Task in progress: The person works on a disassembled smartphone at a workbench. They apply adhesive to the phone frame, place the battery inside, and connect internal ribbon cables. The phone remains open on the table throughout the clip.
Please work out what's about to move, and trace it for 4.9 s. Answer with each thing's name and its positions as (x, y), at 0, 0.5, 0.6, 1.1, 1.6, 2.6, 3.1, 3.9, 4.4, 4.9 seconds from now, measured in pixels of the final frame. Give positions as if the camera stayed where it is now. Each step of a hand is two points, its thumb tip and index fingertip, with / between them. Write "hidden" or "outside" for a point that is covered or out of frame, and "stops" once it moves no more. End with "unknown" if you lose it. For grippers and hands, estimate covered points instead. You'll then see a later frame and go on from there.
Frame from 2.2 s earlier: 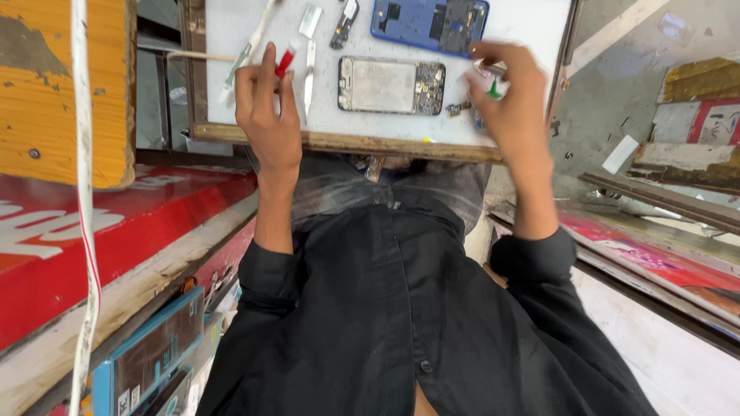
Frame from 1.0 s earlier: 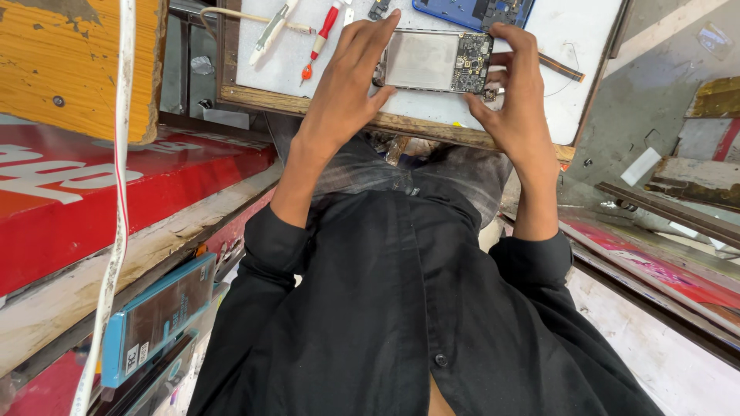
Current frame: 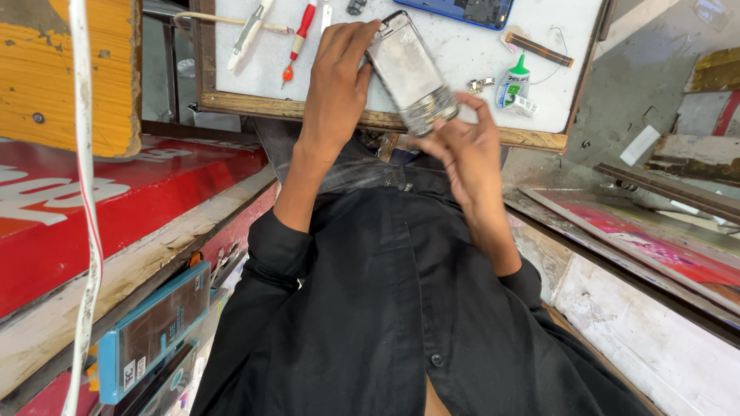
open smartphone frame: (412, 74) (415, 77) (417, 76) (400, 70) (403, 75) (393, 86) (391, 86) (394, 89) stops
small circuit board: (480, 83) (480, 83) (480, 83) (483, 85) (455, 68) (392, 31) (391, 33) stops
left hand: (365, 64)/(375, 17) (393, 52)/(404, 10) (411, 56)/(418, 23) (473, 98)/(472, 86) (367, 31)/(367, 14) (381, 36)/(385, 24) (380, 47)/(385, 27) (380, 61)/(383, 32) (379, 66)/(384, 29) (382, 59)/(389, 32)
right hand: (440, 121)/(456, 97) (415, 136)/(443, 102) (414, 140)/(437, 103) (493, 134)/(493, 123) (390, 139)/(400, 94) (387, 143)/(385, 111) (387, 144)/(388, 93) (390, 147)/(395, 89) (391, 147)/(394, 87) (391, 164)/(395, 82)

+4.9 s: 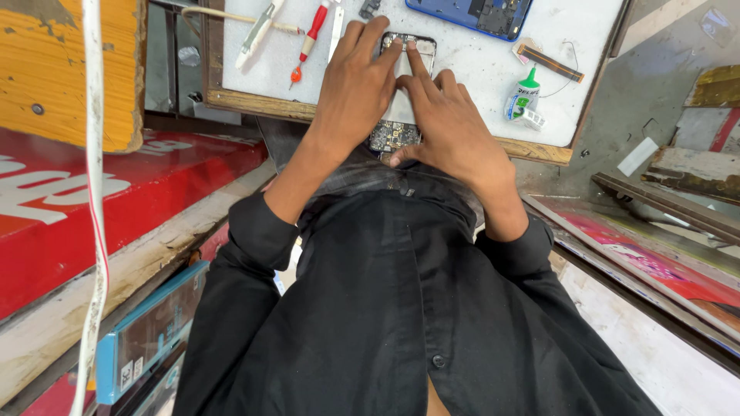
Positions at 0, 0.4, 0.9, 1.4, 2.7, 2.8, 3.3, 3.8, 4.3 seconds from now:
open smartphone frame: (401, 96) (406, 88) (425, 67) (418, 64) (420, 61) (420, 61) (419, 64) (434, 58) (434, 58)
dark flat ribbon cable: (549, 62) (549, 62) (549, 62) (549, 62) (549, 62) (549, 62) (549, 62) (549, 53) (538, 46)
left hand: (392, 63)/(400, 35) (390, 42)/(398, 32) (383, 75)/(379, 55) (378, 97)/(380, 66) (380, 99)/(377, 72) (385, 95)/(379, 65) (376, 76)/(373, 68) (374, 64)/(376, 51) (412, 89)/(416, 76)
right hand: (395, 168)/(403, 86) (414, 160)/(405, 111) (491, 96)/(486, 50) (453, 109)/(457, 47) (457, 105)/(459, 50) (458, 108)/(458, 54) (463, 109)/(457, 53) (554, 63)/(559, 44) (538, 57)/(547, 61)

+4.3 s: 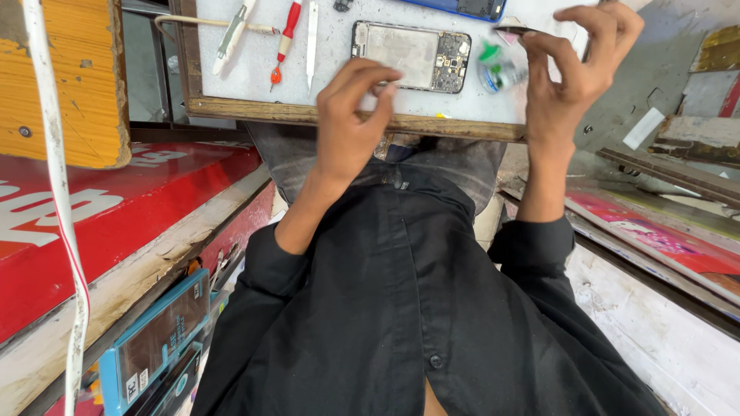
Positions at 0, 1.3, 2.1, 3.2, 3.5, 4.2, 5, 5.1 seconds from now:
dark flat ribbon cable: (523, 31) (382, 83) (430, 118) (432, 76) (434, 77) (433, 77) (421, 80) (413, 79)
left hand: (394, 88)/(397, 74) (344, 77)/(345, 69) (417, 125)/(426, 111) (418, 84)/(426, 71) (417, 83)/(427, 70) (418, 87)/(427, 72) (400, 89)/(418, 67) (377, 90)/(399, 64)
right hand: (525, 43)/(534, 46) (501, 82)/(501, 42) (442, 114)/(437, 115) (450, 105)/(440, 79) (451, 108)/(442, 80) (448, 105)/(443, 77) (437, 119)/(437, 76) (439, 119)/(436, 80)

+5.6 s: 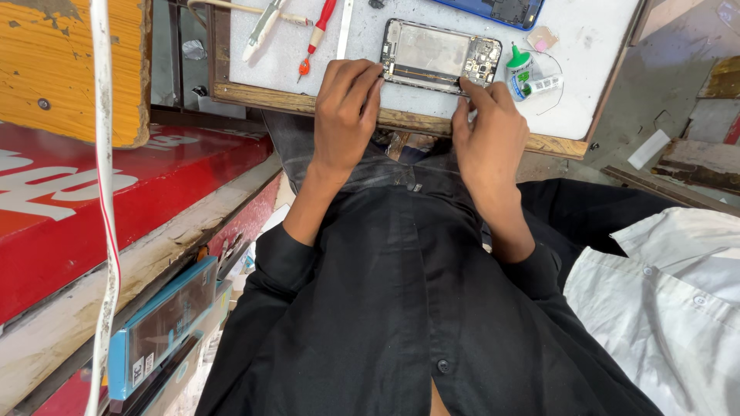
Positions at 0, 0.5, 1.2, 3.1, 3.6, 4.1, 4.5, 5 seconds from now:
open smartphone frame: (441, 58) (437, 56) (455, 48) stops
glue tube with green nozzle: (521, 75) (521, 75) (521, 75) (521, 75) (521, 75) (557, 60) (530, 50) (504, 78)
dark flat ribbon cable: (423, 76) (413, 74) hidden (567, 49) stops
left hand: (378, 83)/(378, 67) (380, 83)/(382, 61) (449, 75)/(482, 54) unknown
right hand: (462, 101)/(462, 79) (425, 91)/(433, 63) (479, 101)/(487, 75) (588, 51)/(589, 49) (527, 96)/(545, 77) (542, 95)/(563, 78) (519, 93)/(539, 78) (502, 96)/(500, 77)

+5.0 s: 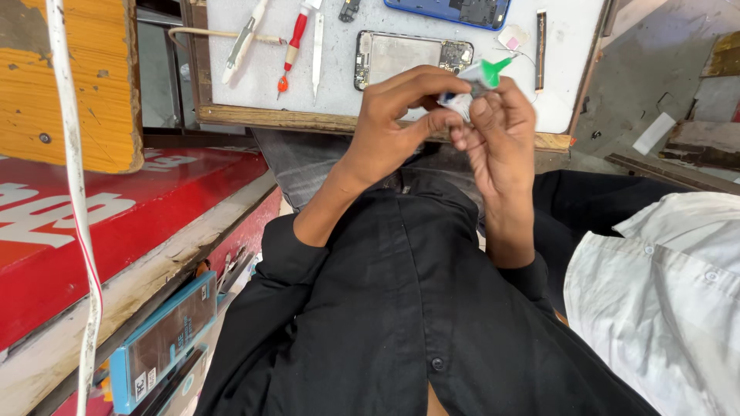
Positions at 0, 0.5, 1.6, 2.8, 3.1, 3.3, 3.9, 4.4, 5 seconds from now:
glue tube with green nozzle: (474, 86) (395, 68) (420, 42) (453, 111) (463, 114) (465, 116) (457, 120) (453, 128) (451, 120)
left hand: (458, 115)/(459, 80) (400, 74)/(404, 54) (423, 45)/(422, 16) (432, 80)/(437, 74) (435, 90)/(451, 77) (432, 93)/(445, 78) (432, 96)/(448, 81) (435, 96)/(444, 85) (434, 95)/(446, 78)
right hand: (476, 103)/(474, 84) (452, 120)/(447, 107) (441, 103)/(476, 41) (443, 90)/(452, 75) (456, 90)/(463, 80) (463, 88)/(472, 84) (463, 91)/(467, 88) (480, 101)/(466, 86) (471, 94)/(468, 85)

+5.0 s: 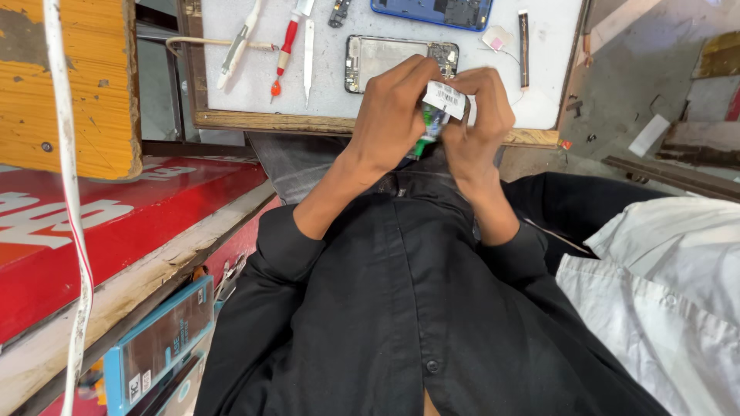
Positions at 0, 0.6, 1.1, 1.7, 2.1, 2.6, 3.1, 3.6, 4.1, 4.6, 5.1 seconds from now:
glue tube with green nozzle: (436, 116) (442, 113) (445, 107) (451, 104) (443, 115) (426, 133) (419, 134) (426, 128) (422, 123) (420, 124) (388, 75)
left hand: (422, 95)/(432, 77) (427, 94)/(431, 83) (432, 89)/(440, 84) (441, 98)/(448, 75) (440, 89)/(442, 68) (429, 100)/(428, 90) (424, 99)/(423, 90) (425, 104)/(430, 92) (421, 107)/(425, 90) (415, 124)/(426, 116) (392, 73)/(397, 58)
right hand: (457, 93)/(454, 84) (458, 92)/(455, 86) (459, 82)/(461, 82) (462, 84)/(459, 80) (450, 103)/(455, 80) (442, 99)/(440, 94) (435, 105)/(439, 100) (443, 106)/(445, 93) (432, 108)/(433, 84) (438, 110)/(420, 104) (486, 66)/(488, 52)

